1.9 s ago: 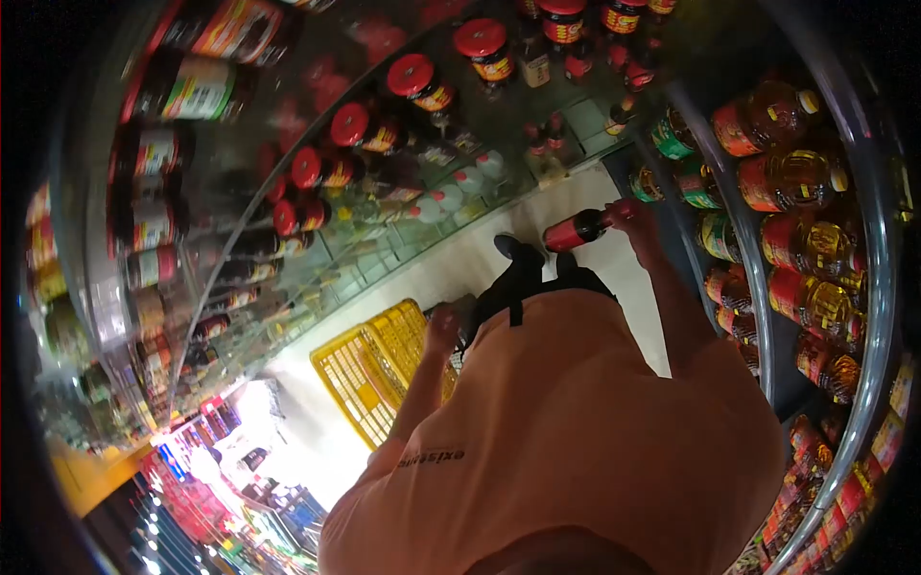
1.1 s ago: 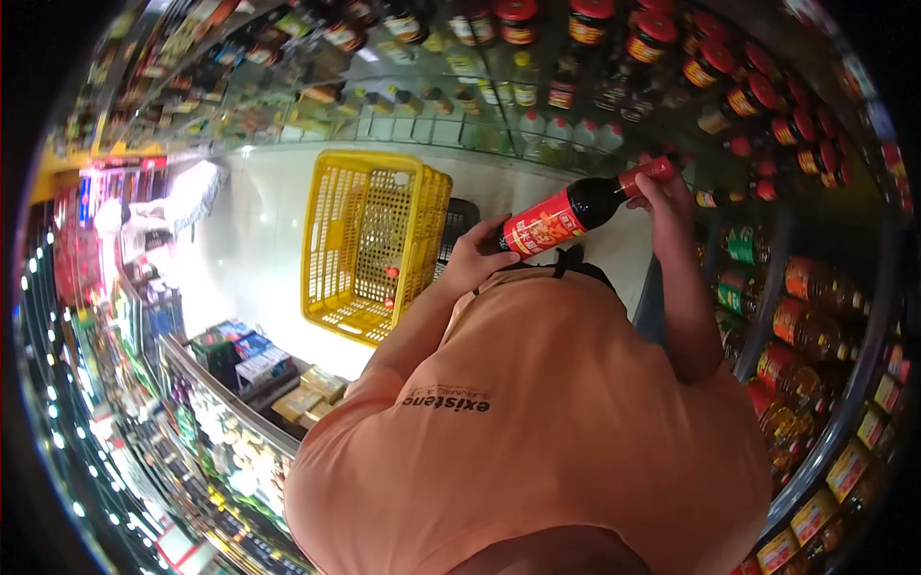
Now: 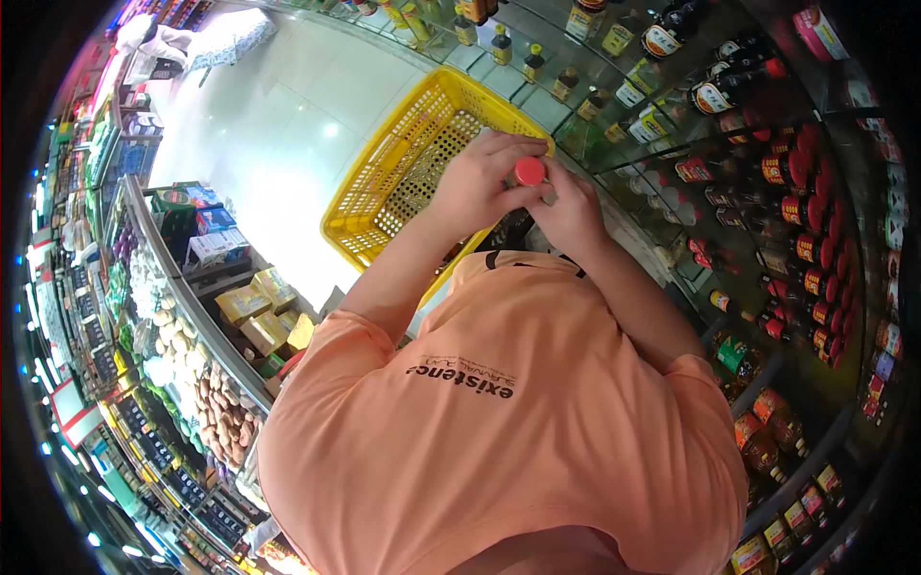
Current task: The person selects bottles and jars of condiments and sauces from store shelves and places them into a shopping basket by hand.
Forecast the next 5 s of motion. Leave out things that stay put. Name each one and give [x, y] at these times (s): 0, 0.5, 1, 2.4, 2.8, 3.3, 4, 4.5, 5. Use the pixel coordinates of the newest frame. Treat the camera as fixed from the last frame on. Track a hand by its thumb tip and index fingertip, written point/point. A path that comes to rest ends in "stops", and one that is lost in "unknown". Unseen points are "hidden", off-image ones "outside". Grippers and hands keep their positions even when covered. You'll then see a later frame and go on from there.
dark sauce bottle with red cap and red label: [527, 181] [461, 168] [483, 204] [479, 211] stops
dark sauce bottle with gold cap and red-green label: hidden hidden hidden hidden [774, 229] [739, 266] [684, 252] [615, 212] [571, 187]
left hand: [545, 192]/[544, 154] [474, 175]/[462, 163] [484, 208]/[474, 204] [565, 301]/[559, 292] [547, 348]/[539, 347] [586, 299]/[576, 287] [638, 283]/[635, 235] [570, 252]/[553, 201] [561, 215]/[553, 165]
right hand: [526, 189]/[533, 160] [608, 237]/[612, 225] [627, 337]/[626, 334] [753, 260]/[767, 252] [764, 229]/[776, 225] [737, 266]/[745, 259] [746, 227]/[740, 219] [694, 180]/[688, 175] [574, 182]/[596, 175]

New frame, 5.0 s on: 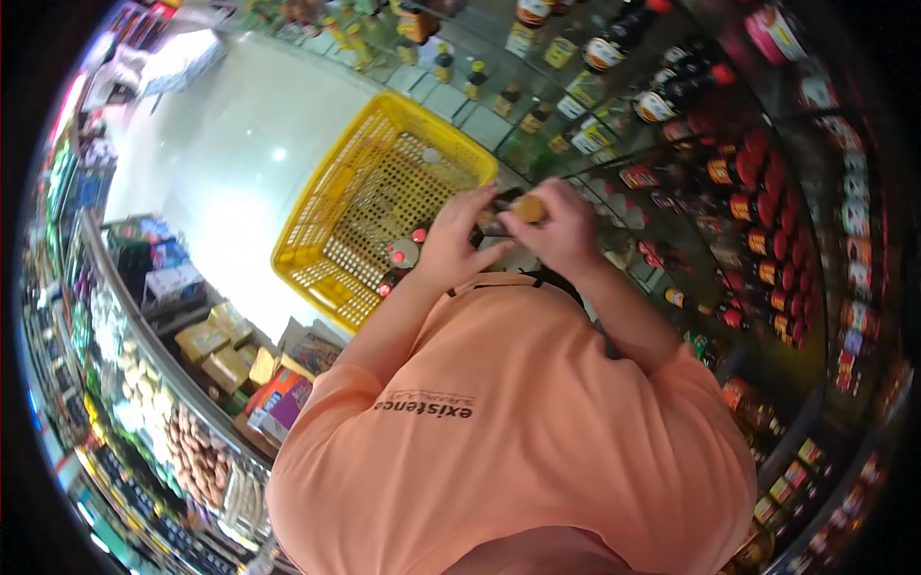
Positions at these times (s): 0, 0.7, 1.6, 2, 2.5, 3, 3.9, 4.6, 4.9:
dark sauce bottle with gold cap and red-green label: [511, 216] [426, 185] [436, 216] stops
clear bottle with yellow cap and yellow label: hidden hidden hidden [637, 156] [633, 173] [635, 254] [719, 318] [679, 300] [624, 281]
left hand: [503, 243]/[493, 194] [432, 181]/[417, 172] [448, 217]/[441, 214] [443, 220]/[434, 211] [404, 278]/[396, 271] [588, 278]/[582, 233] [689, 345]/[691, 306] [669, 319]/[671, 279] [629, 298]/[625, 273]
right hand: [513, 211]/[535, 202] [538, 229]/[539, 215] [634, 222]/[639, 215] [632, 161]/[651, 149] [631, 166]/[642, 159] [674, 240]/[678, 233] [755, 313]/[753, 296] [673, 309]/[689, 278] [611, 292]/[627, 251]

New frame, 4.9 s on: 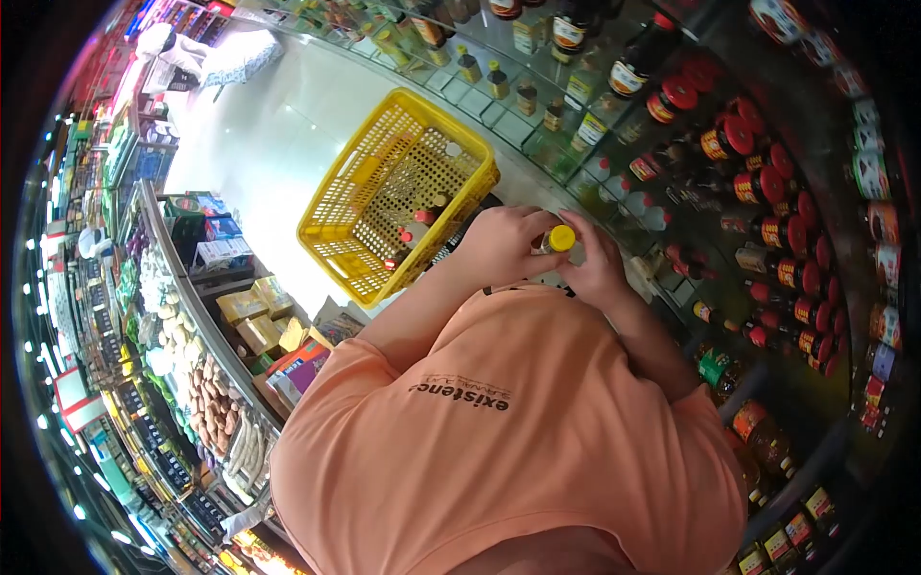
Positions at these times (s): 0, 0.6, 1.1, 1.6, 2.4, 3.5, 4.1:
clear bottle with yellow cap and yellow label: [558, 241] [408, 148] [451, 177] [458, 188] hidden hidden [455, 190]
dark sauce jar with red lid: hidden hidden hidden hidden [797, 372] [724, 348] [648, 289]
left hand: [559, 258]/[554, 231] [411, 150]/[401, 146] [448, 178]/[443, 172] [463, 191]/[460, 179] [484, 224]/[479, 215] [653, 344]/[655, 305] [612, 324]/[618, 287]
right hand: [551, 257]/[563, 211] [545, 228]/[552, 213] [599, 329]/[601, 327] [598, 339]/[601, 339] [797, 363]/[803, 369] [745, 345]/[752, 328] [677, 294]/[688, 255]

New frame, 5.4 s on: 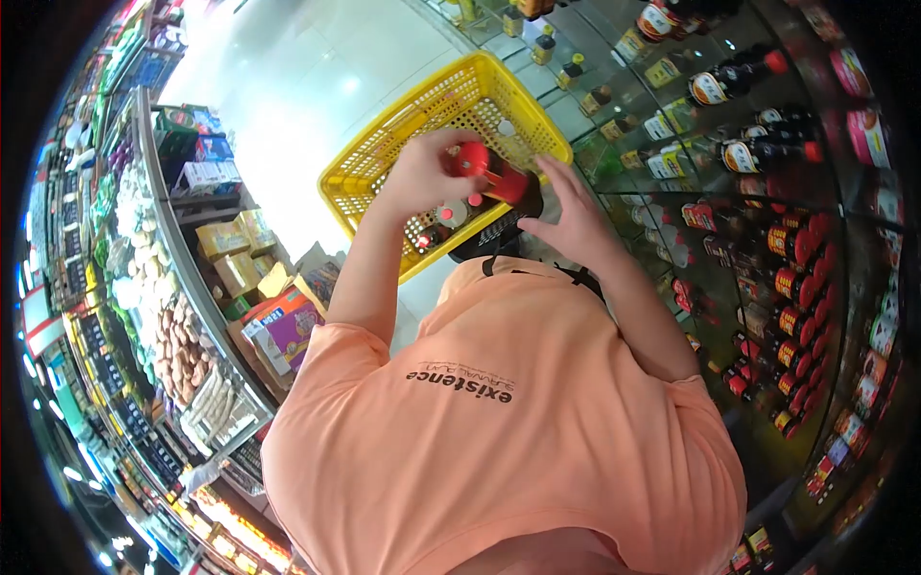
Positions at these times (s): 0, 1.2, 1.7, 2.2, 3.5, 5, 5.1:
dark sauce jar with red lid: [492, 175] [425, 212] [428, 215] stops
dark-lidded jar with red and yellow label: hidden hidden hidden [819, 487] [819, 505] [724, 356] [718, 342]
left hand: [482, 188]/[477, 153] [435, 215]/[423, 213] [440, 212]/[423, 209] [429, 184]/[421, 180] [519, 316]/[513, 305] [716, 400]/[723, 350] [711, 388]/[719, 337]
right hand: [531, 216]/[544, 164] [628, 312]/[632, 306] [628, 339]/[634, 332] [668, 342]/[671, 336] [829, 487]/[837, 496] [751, 391]/[770, 360] [747, 378]/[766, 339]

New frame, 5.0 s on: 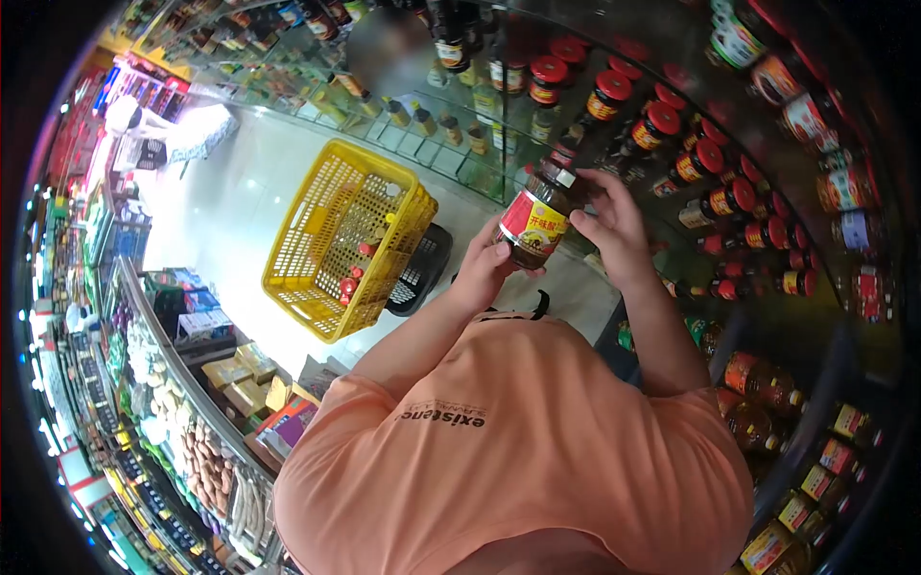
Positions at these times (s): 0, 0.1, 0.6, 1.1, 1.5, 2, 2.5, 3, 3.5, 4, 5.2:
dark-lidded jar with red and yellow label: [540, 217] [516, 208] [430, 184] [343, 195] [296, 216] [340, 252] [353, 254] hidden hidden hidden hidden
left hand: [505, 245]/[530, 212] [475, 235]/[510, 203] [377, 202]/[421, 188] [324, 196]/[333, 166] [300, 222]/[288, 211] [347, 255]/[333, 252] [360, 258]/[343, 260] [342, 239]/[336, 239] [406, 219]/[401, 208] [457, 286]/[453, 281] [628, 288]/[616, 206]
right hand: [572, 216]/[577, 174] [543, 206]/[551, 161] [428, 192]/[432, 162] [344, 210]/[346, 176] [429, 204]/[435, 191] [555, 295]/[558, 296] [510, 276]/[518, 270] [543, 299]/[551, 294] [614, 237]/[616, 225] unknown

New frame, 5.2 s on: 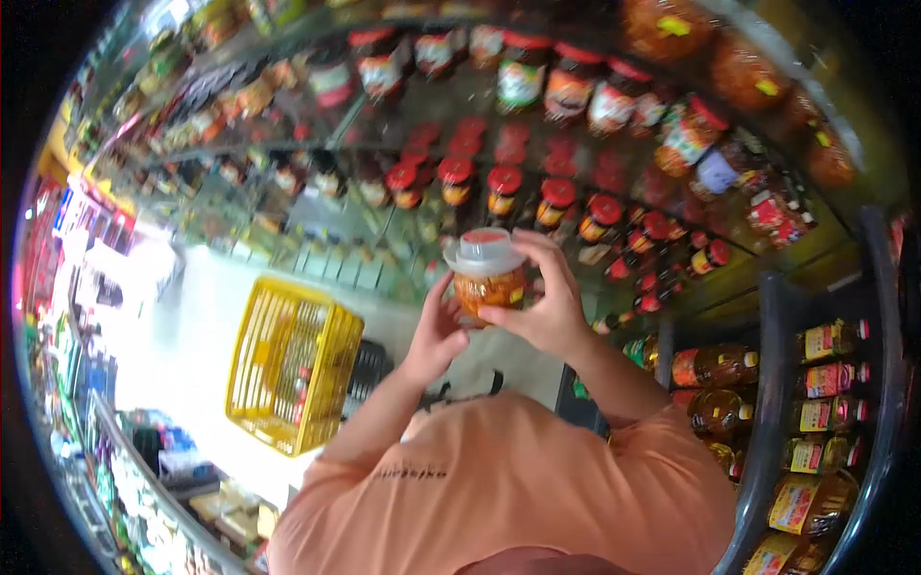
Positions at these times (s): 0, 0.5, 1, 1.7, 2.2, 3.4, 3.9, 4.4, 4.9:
jar of orange pickles with translucent lid: [488, 279] [357, 291] [294, 295] [236, 327] [287, 350] [299, 351] hidden hidden hidden
left hand: [465, 336]/[450, 274] [330, 306]/[358, 282] [281, 317]/[283, 285] [267, 336]/[256, 332] [305, 355]/[295, 354] [333, 343]/[330, 340] [379, 246]/[369, 236] [388, 228]/[388, 225] [345, 289]/[339, 286]
right hand: [491, 308]/[521, 243] [371, 321]/[379, 245] [306, 328]/[316, 277] [369, 344]/[374, 329] [481, 399]/[486, 393] [494, 382]/[498, 377] [561, 424]/[563, 428] [536, 444]/[538, 445] [519, 397]/[523, 391]

